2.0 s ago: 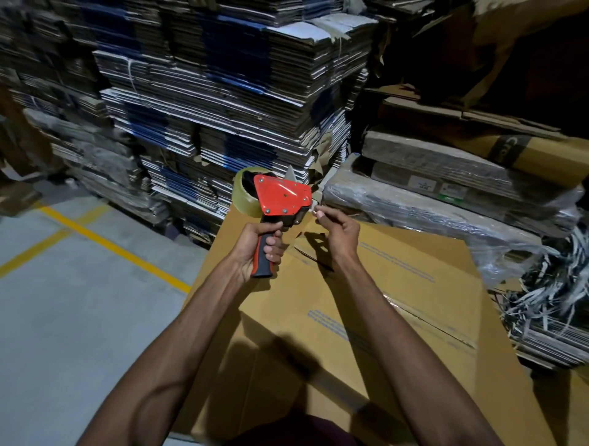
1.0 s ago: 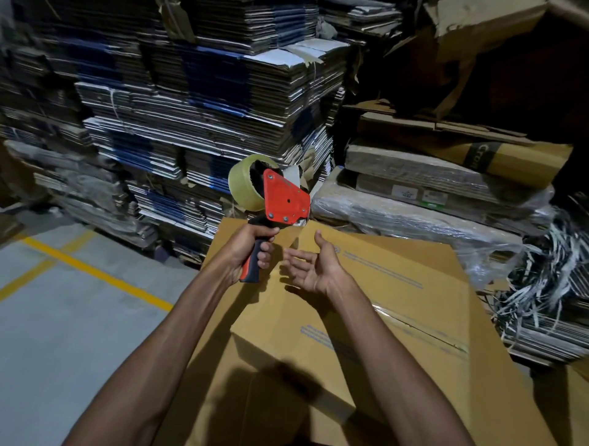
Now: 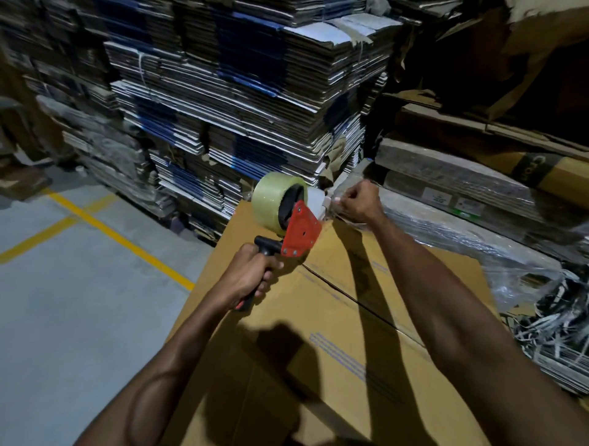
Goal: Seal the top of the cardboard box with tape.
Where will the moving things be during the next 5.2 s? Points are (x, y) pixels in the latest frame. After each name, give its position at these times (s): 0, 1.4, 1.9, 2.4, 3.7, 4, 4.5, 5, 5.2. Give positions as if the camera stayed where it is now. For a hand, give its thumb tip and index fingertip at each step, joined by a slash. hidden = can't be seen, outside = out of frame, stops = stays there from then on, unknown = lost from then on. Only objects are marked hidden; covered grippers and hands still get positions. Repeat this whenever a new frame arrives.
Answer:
red tape dispenser with tape roll: (287, 225) (300, 235) (297, 231) (295, 237) (242, 289) (249, 284) (222, 326) (221, 340) (220, 341)
left hand: (278, 265)/(276, 265) (290, 262)/(288, 265) (285, 258)/(289, 264) (279, 263)/(283, 273) (217, 336)/(222, 337) (220, 328)/(219, 337) (180, 381)/(183, 391) (188, 397)/(177, 406) (191, 400)/(184, 409)
right hand: (337, 202)/(342, 207) (342, 223)/(343, 223) (317, 230)/(333, 227) (318, 232)/(334, 222) (294, 266)/(289, 254) (254, 345)/(272, 284) (255, 359)/(268, 288) (209, 347)/(245, 295) (184, 371)/(231, 322)

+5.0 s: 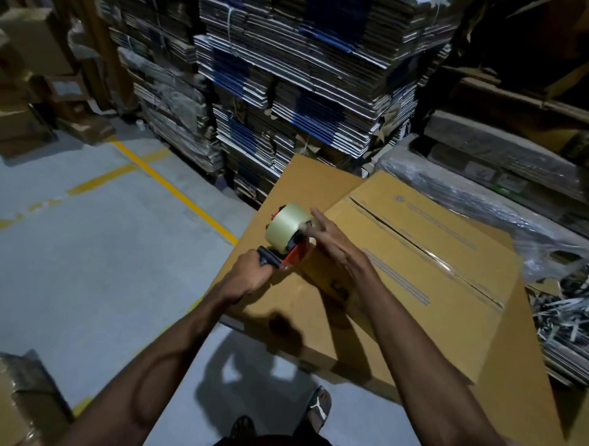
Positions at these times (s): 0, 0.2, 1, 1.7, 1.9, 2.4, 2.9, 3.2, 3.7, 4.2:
red tape dispenser with tape roll: (287, 242) (287, 242) (262, 249) stops
left hand: (266, 268)/(262, 269) (269, 271)/(264, 274) (269, 279)/(255, 273) (312, 217)/(312, 230) (322, 208)/(318, 223) (332, 203)/(320, 216) (338, 208)/(327, 203) (327, 222)/(322, 200) (323, 213)/(318, 204) (339, 199)/(322, 219)
right hand: (296, 222)/(311, 208) (276, 238)/(301, 223) (328, 264)/(308, 235) (328, 229)/(322, 218) (329, 216)/(318, 212) (338, 200)/(333, 209) (343, 190)/(345, 203) (364, 168)/(375, 181) (368, 159)/(375, 173) (340, 195)/(331, 188)

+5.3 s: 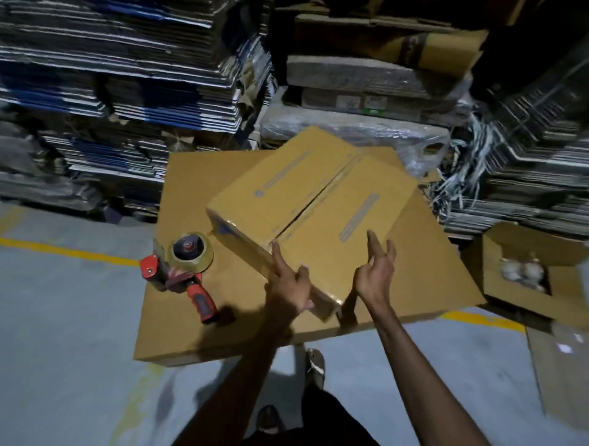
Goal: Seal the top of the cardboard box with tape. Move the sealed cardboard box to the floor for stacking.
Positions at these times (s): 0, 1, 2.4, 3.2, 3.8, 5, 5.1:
brown cardboard box with grey printed stripes: (313, 211) (319, 223) (315, 234) (310, 177) (174, 340) outside outside
left hand: (309, 264)/(276, 236) (261, 237)/(248, 212) (283, 158)/(271, 146) (270, 153)/(243, 133) (49, 413)/outside outside outside
right hand: (368, 272)/(369, 235) (377, 253)/(387, 236) (362, 165)/(371, 153) (338, 151)/(359, 123) (190, 290)/(190, 201) outside outside

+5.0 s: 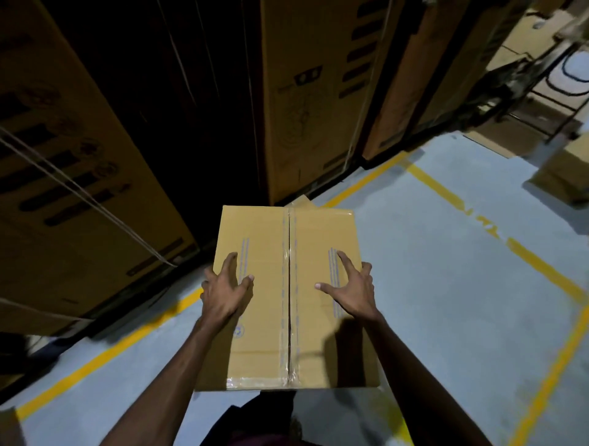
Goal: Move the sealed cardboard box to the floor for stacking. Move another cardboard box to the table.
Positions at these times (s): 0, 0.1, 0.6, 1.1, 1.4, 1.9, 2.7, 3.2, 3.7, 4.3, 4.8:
brown cardboard box with grey printed stripes: (290, 294) (294, 277) (322, 217) (319, 214) (307, 219) (303, 215) (288, 207) stops
left hand: (252, 275)/(235, 254) (258, 259)/(242, 241) (293, 209)/(274, 198) (302, 212)/(284, 208) (294, 217)/(277, 213) (292, 217)/(273, 212) (271, 277)/(257, 284) (173, 418)/(157, 435) outside outside outside
right hand: (313, 282)/(339, 250) (316, 263)/(338, 234) (338, 191)/(349, 177) (328, 194)/(328, 180) (317, 203)/(315, 188) (314, 205)/(312, 191) (278, 259)/(263, 253) (173, 388)/(152, 389) outside outside outside

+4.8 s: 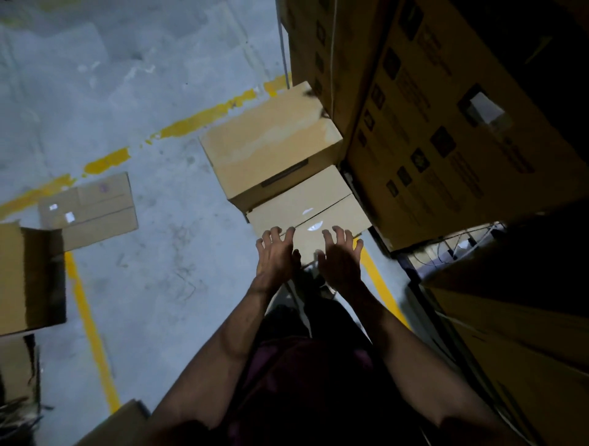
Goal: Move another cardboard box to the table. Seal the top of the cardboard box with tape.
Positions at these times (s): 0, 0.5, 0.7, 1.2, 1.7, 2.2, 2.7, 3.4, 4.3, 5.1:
pale Happilo cardboard box: (309, 213) (309, 213) (309, 213) (309, 213) (310, 222) (311, 233) (311, 250) (254, 412) outside outside
left hand: (292, 256)/(289, 233) (270, 203)/(271, 188) (266, 201)/(274, 188) (286, 209)/(287, 201) (294, 212)/(304, 194) (296, 221)/(311, 203) (297, 233)/(316, 217) (239, 372)/(301, 368) outside unknown
right hand: (320, 262)/(329, 242) (299, 215)/(311, 201) (293, 209)/(305, 199) (304, 233)/(319, 228) (303, 239)/(325, 231) (307, 247)/(332, 239) (296, 260)/(325, 271) (186, 437)/outside outside outside

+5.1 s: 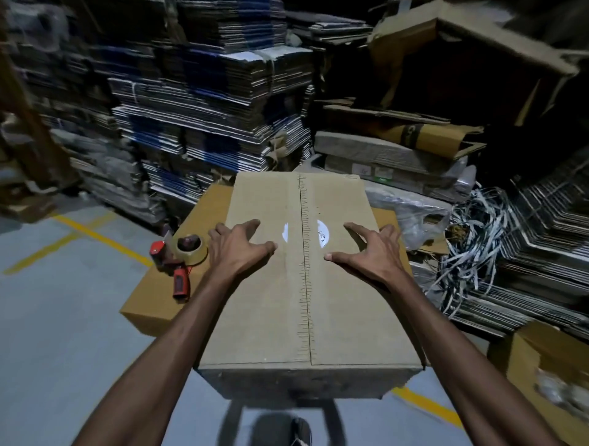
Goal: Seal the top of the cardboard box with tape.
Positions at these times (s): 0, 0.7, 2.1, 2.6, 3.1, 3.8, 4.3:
red tape dispenser with tape roll: (178, 260) (178, 260) (180, 257) (180, 202) (183, 160) (222, 147) (256, 144)
pale Happilo cardboard box: (306, 267) (300, 207) (263, 212) (261, 214) (264, 208) stops
left hand: (274, 244)/(255, 220) (277, 188)/(265, 178) (184, 275)/(178, 275) (176, 226)/(176, 224) (181, 187)/(173, 187) (234, 157)/(229, 162) (259, 157)/(255, 157)
right hand: (325, 255)/(347, 222) (313, 194)/(331, 180) (221, 255)/(231, 214) (203, 249)/(220, 209) (200, 221)/(205, 209) (275, 166)/(284, 161) (285, 162)/(300, 159)

